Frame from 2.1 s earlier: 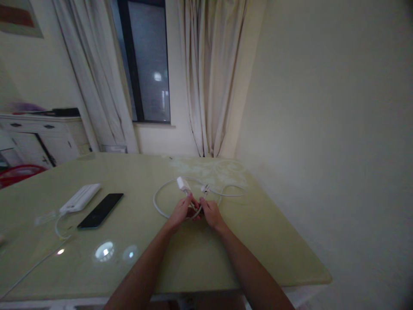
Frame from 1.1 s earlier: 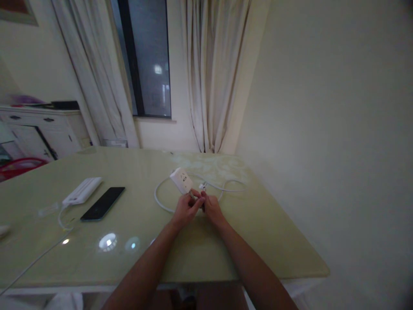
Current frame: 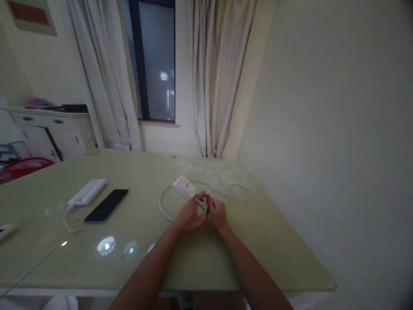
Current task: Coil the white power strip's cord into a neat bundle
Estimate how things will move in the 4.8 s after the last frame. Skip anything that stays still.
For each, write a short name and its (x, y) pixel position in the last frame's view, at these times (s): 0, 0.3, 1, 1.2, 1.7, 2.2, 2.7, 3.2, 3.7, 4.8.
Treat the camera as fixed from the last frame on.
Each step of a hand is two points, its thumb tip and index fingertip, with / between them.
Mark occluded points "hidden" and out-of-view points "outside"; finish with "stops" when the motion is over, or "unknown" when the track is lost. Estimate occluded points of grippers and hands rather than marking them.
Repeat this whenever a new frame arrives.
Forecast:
white power strip with cord and plug: (185, 187) (189, 192) (171, 214) (164, 212) (181, 225) (160, 206) (101, 188) (79, 182) (58, 89) (182, 180)
left hand: (206, 213)/(206, 194) (202, 206)/(204, 197) (187, 191)/(190, 190) (185, 188)/(190, 192) (200, 200)/(197, 191) (187, 187)/(193, 194) (128, 171)/(133, 184) unknown
right hand: (207, 196)/(204, 208) (205, 197)/(204, 201) (196, 207)/(195, 197) (197, 206)/(200, 190) (197, 203)/(202, 190) (199, 201)/(197, 201) (239, 210)/(233, 209) (307, 192)/(303, 193) (284, 108)/(277, 110) (209, 194)/(206, 187)

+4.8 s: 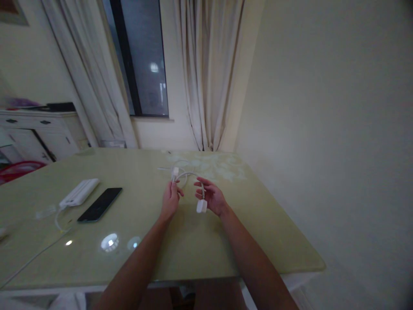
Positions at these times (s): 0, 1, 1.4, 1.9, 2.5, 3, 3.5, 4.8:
white power strip with cord and plug: (175, 175) (186, 178) (182, 162) (193, 172) (195, 172) (194, 169) (195, 173) (177, 201)
left hand: (176, 181)/(180, 182) (185, 183)/(188, 189) (183, 184)/(187, 180) (191, 188)/(193, 200) (187, 188)/(191, 180) (189, 185)/(191, 182) (192, 189)/(185, 176) (162, 183)/(165, 185)
right hand: (203, 187)/(200, 180) (207, 184)/(203, 177) (205, 178)/(198, 183) (194, 187)/(192, 197) (196, 186)/(191, 195) (195, 192)/(193, 179) (196, 191)/(195, 175) (188, 192)/(188, 188)

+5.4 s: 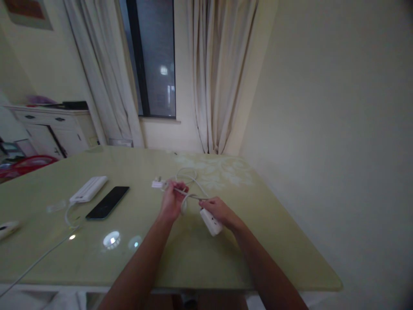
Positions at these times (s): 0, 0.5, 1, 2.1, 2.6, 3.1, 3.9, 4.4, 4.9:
white power strip with cord and plug: (211, 220) (285, 214) (216, 193) (220, 199) (215, 204) (210, 207) (233, 195) (222, 201) (223, 207)
left hand: (170, 178)/(175, 186) (122, 186)/(132, 190) (172, 189)/(174, 181) (174, 179)/(174, 175) (191, 194)/(190, 191) (182, 180)/(189, 181) (140, 178)/(147, 175) (177, 185)/(183, 187) (179, 184)/(183, 191)
right hand: (199, 203)/(206, 214) (268, 198)/(272, 206) (218, 180)/(216, 186) (224, 186)/(223, 182) (218, 186)/(216, 181) (207, 189)/(204, 186) (234, 182)/(234, 180) (219, 185)/(218, 179) (216, 188)/(214, 180)

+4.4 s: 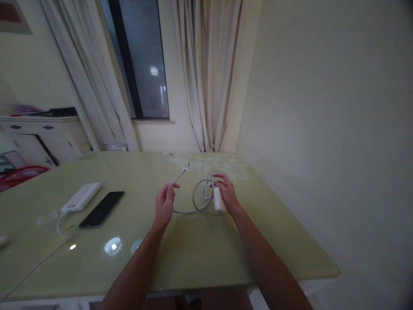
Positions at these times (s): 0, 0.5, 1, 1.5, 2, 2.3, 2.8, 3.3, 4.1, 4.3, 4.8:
white power strip with cord and plug: (219, 199) (220, 204) (235, 197) (233, 195) (216, 214) (213, 210) (212, 211) (206, 206) (213, 204) stops
left hand: (172, 186)/(178, 188) (173, 185)/(179, 191) (130, 181)/(138, 185) (139, 182)/(143, 186) (163, 181)/(167, 183) (171, 182)/(177, 184) (180, 185)/(184, 184) (180, 188)/(183, 185) (185, 190)/(191, 190) (188, 191)/(191, 187) (191, 192)/(192, 196)
right hand: (215, 183)/(213, 177) (212, 186)/(210, 178) (228, 179)/(224, 173) (228, 180)/(227, 176) (210, 199)/(201, 192) (208, 190)/(196, 190) (203, 195)/(201, 187) (199, 196)/(192, 187) (212, 183)/(208, 178) (212, 182)/(209, 178) (208, 184)/(205, 183)

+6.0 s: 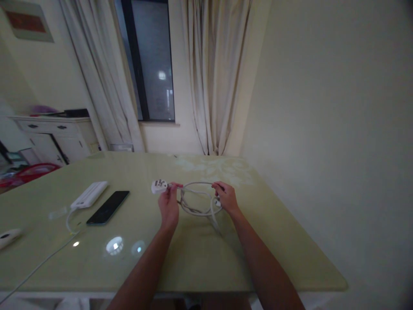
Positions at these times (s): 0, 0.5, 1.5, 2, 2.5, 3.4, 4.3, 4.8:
white power strip with cord and plug: (217, 202) (214, 205) (214, 202) (214, 207) (215, 210) (235, 185) (236, 183) (220, 186)
left hand: (174, 186)/(179, 187) (179, 188)/(179, 188) (193, 217)/(197, 209) (175, 202)/(183, 191) (172, 195)/(179, 191) (192, 205)/(198, 198) (195, 208)/(206, 196) (191, 194)/(196, 186)
right hand: (213, 184)/(211, 188) (213, 189)/(209, 189) (216, 187)/(215, 186) (186, 225)/(188, 201) (187, 243)/(186, 209) (191, 202)/(184, 193) (203, 194)/(206, 178) (197, 190)/(197, 190)

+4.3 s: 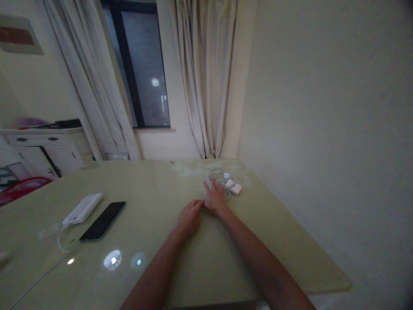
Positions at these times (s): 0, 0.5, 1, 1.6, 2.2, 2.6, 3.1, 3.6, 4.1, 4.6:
white power strip with cord and plug: (234, 187) (218, 191) (172, 199) (180, 198) (196, 199) (204, 200) (203, 200) (188, 195) (179, 189) (186, 199)
left hand: (194, 216)/(205, 203) (189, 202)/(194, 193) (173, 198)/(176, 191) (181, 207)/(180, 196) unknown
right hand: (202, 201)/(204, 183) (195, 196)/(195, 196) (171, 204)/(165, 202) (196, 212)/(192, 209) (207, 193)/(205, 202) (210, 192)/(209, 200) (208, 197)/(209, 193) (211, 194)/(211, 190) (182, 228)/(181, 220) (215, 191)/(209, 194)

